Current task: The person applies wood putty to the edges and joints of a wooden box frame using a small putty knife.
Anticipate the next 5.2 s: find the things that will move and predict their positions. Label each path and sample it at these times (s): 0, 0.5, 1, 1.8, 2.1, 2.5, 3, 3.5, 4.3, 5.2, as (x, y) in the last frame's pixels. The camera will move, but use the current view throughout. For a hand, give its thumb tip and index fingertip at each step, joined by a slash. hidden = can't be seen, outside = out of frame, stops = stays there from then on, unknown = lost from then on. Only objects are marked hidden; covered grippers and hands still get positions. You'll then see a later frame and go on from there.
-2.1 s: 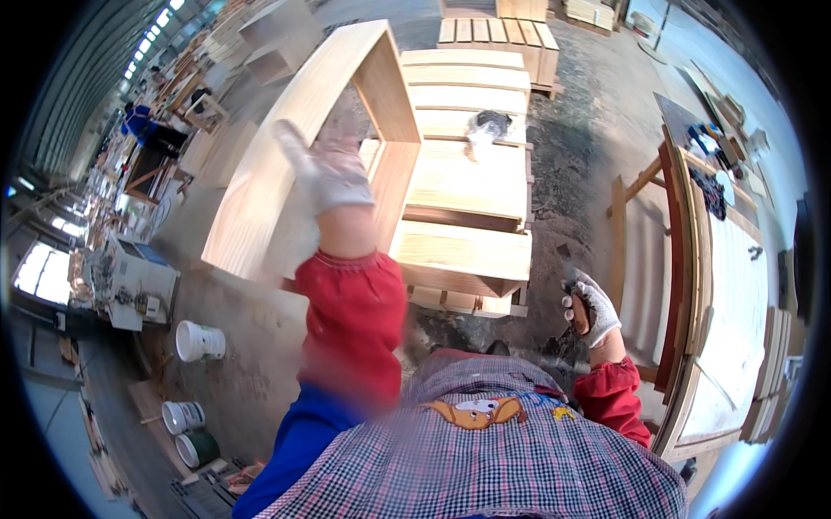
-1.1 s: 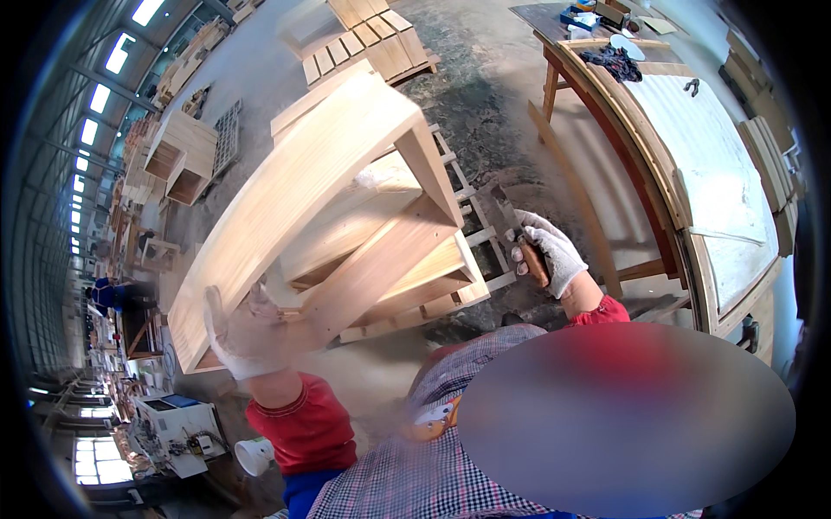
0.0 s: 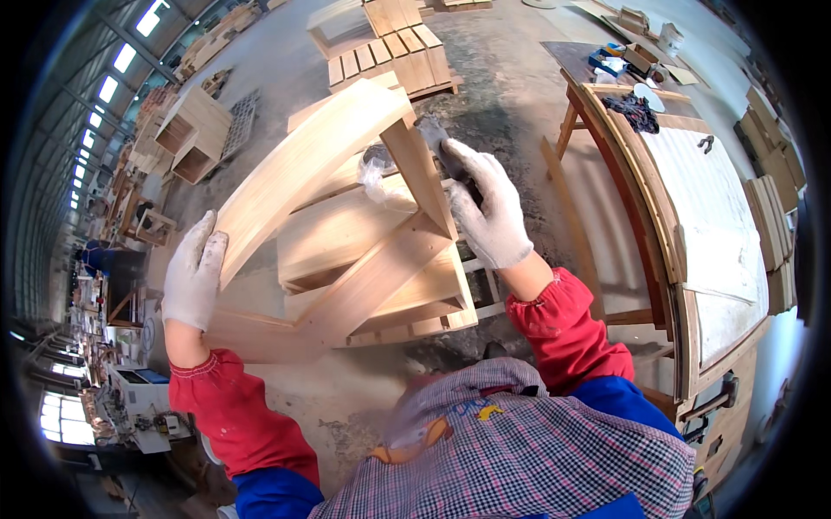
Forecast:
wooden box frame: (331, 221) (329, 217) (328, 214) (326, 214) (328, 213) (313, 217) (309, 226) (306, 229) (292, 227) (260, 255)
small putty knife: (449, 158) (436, 148) (432, 144) (424, 124) (413, 119) (474, 251) (464, 250) (464, 250) (469, 246) (199, 310)
right hand: (463, 185)/(451, 145) (452, 173)/(438, 137) (453, 175)/(432, 138) (451, 165)/(430, 128) (443, 155)/(419, 119) (486, 268)/(473, 244) (476, 265)/(467, 243) (475, 265)/(465, 246) (479, 258)/(470, 239) (220, 335)/(196, 310)

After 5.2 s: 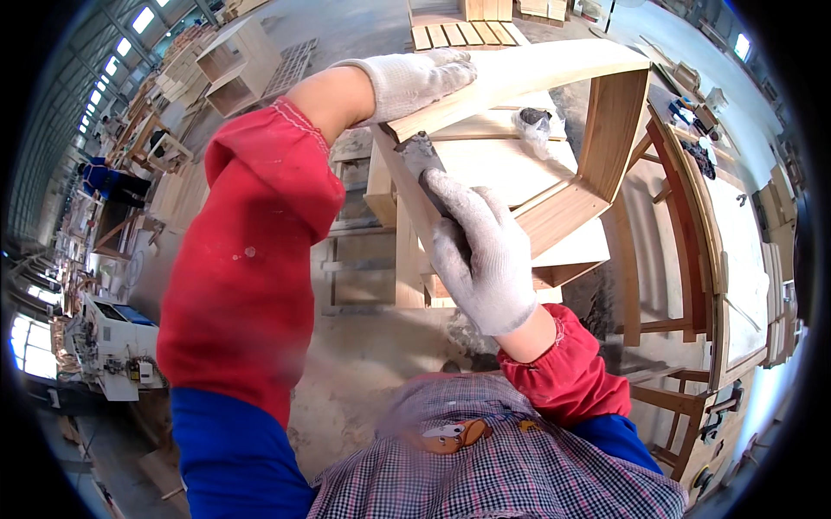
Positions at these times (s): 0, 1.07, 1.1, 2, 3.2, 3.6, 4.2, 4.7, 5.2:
wooden box frame: (513, 149) (513, 154) (514, 155) (503, 179) (484, 205) (484, 202) (512, 189) (583, 185) (585, 170)
small putty knife: (432, 179) (453, 187) (448, 189) (460, 281) (461, 312) (461, 316) (474, 318) (585, 359) (623, 326)
left hand: (464, 75)/(461, 65) (475, 77)/(468, 64) (474, 78)/(466, 63) (468, 64)/(467, 65) (440, 63)/(438, 53) (428, 55)/(429, 42) (458, 76)/(457, 48) (498, 125)/(493, 78) (604, 146)/(609, 137)
right hand: (449, 230)/(439, 174) (466, 233)/(459, 184) (463, 237)/(454, 186) (474, 305)/(463, 278) (462, 317)/(459, 318) (466, 322)/(462, 322) (480, 324)/(483, 324) (589, 336)/(584, 328) (625, 297)/(624, 302)

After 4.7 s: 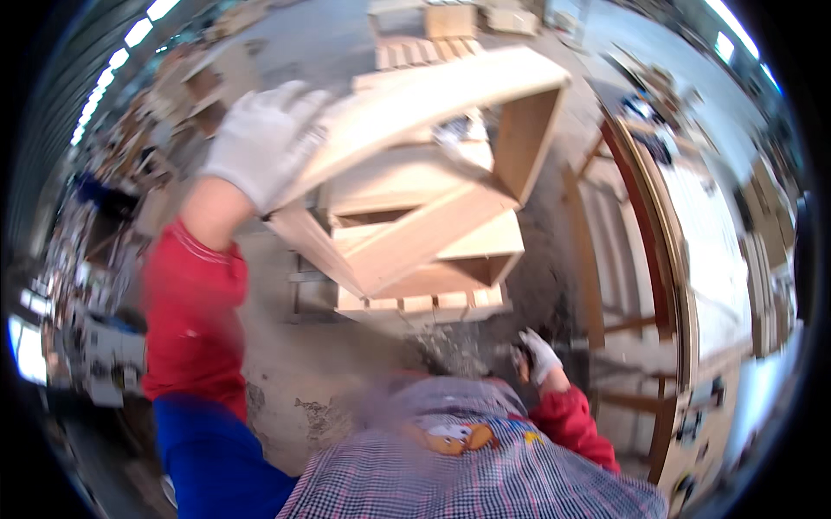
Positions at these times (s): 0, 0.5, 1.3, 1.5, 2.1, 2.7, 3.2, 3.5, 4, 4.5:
wooden box frame: (415, 162) (427, 151) (418, 134) (418, 139) (385, 198) (369, 231) (367, 231) (366, 230) (366, 233) (364, 237)
small putty knife: (522, 358) (568, 326) (559, 228) (555, 205) (538, 165) (488, 134) (487, 137) (487, 135) (486, 132) (488, 139)
left hand: (316, 126)/(318, 92) (436, 124)/(466, 119) (349, 118)/(358, 109) (344, 122)/(357, 106) (457, 145)/(443, 136) (468, 135)/(456, 121) (461, 140)/(460, 132) stops
right hand: (523, 334)/(522, 328) (569, 295)/(568, 301) (554, 213)/(555, 216) (549, 198)/(548, 196) (538, 161)/(528, 161) (495, 136)/(488, 139) stops

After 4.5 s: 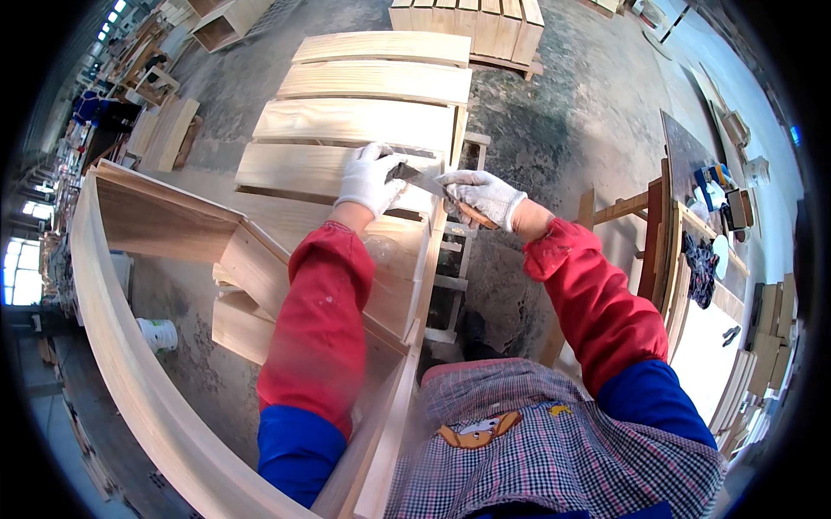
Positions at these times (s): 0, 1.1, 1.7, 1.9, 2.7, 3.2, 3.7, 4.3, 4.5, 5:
wooden box frame: (223, 344) (251, 257) (174, 342) (172, 368) (171, 363) (170, 354) (162, 366) (165, 357) (165, 350) (160, 350)
small putty knife: (441, 192) (528, 301) (373, 453) (336, 454) (339, 456) (339, 445) (340, 426) (354, 405) (366, 403) (369, 391)
left hand: (399, 180)/(399, 160) (403, 398)/(396, 369) (150, 342)/(167, 308) (118, 361)/(133, 315) (121, 356)/(138, 314) (117, 349)/(132, 298) (108, 360)/(119, 310) (111, 352)/(124, 305) stops
right hand: (451, 188)/(437, 185) (559, 299)/(520, 200) (407, 469)/(373, 449) (374, 472)/(332, 451) (371, 472)/(332, 453) (373, 461)/(332, 443) (375, 445)/(335, 425) (383, 422)/(346, 403) (391, 420)/(356, 401) (393, 405)/(361, 391)

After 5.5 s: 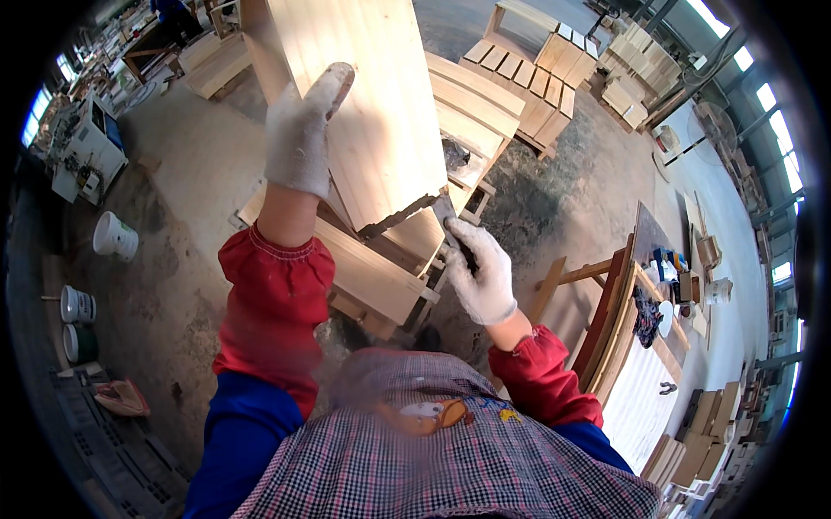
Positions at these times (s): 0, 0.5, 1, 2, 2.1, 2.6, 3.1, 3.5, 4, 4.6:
wooden box frame: (357, 106) (358, 112) (357, 113) (356, 117) (353, 116) (355, 119) (355, 122) stops
small putty knife: (453, 231) (471, 221) (465, 216) (459, 227) (461, 231) (435, 240) (424, 244) (388, 259) (461, 213) (389, 258)
right hand: (457, 255)/(452, 226) (475, 247)/(473, 215) (472, 235)/(467, 208) (464, 248)/(458, 222) (467, 251)/(461, 226) (441, 263)/(434, 240) (429, 269)/(422, 245) (430, 286)/(403, 253) (505, 235)/(468, 207) (419, 300)/(393, 253)

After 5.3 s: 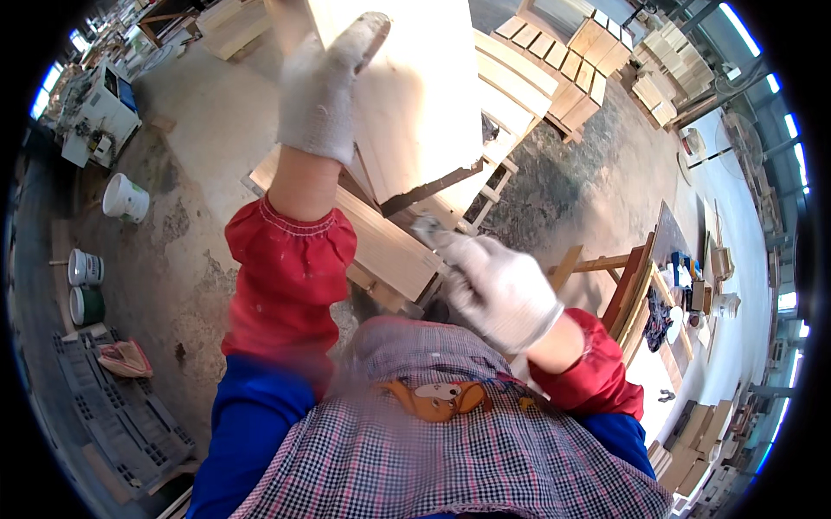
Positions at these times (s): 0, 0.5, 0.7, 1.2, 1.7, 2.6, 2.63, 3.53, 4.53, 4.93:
wooden box frame: (392, 88) (399, 99) (398, 101) (402, 61) (383, 62) (383, 64) (384, 65) (384, 70) (383, 76) (385, 78)
small putty knife: (439, 241) (455, 215) (458, 218) (587, 208) (491, 78) (494, 97) (504, 90) (544, 63) (507, 71) (582, 85)
left hand: (361, 22)/(374, 13) (365, 45)/(378, 36) (363, 63)/(380, 50) (428, 134)/(432, 125) (454, 191)/(450, 173) (458, 193)/(458, 179) (456, 195)/(457, 182) (450, 203)/(456, 178) (444, 214)/(456, 190) (440, 210)/(451, 203)
right hand: (470, 273)/(442, 226) (468, 225)/(461, 216) (476, 231)/(466, 221) (598, 214)/(582, 156) (502, 164)/(503, 75) (496, 166)/(505, 87) (495, 159)/(505, 81) (588, 122)/(553, 45) (565, 138)/(538, 64) (602, 138)/(597, 73)

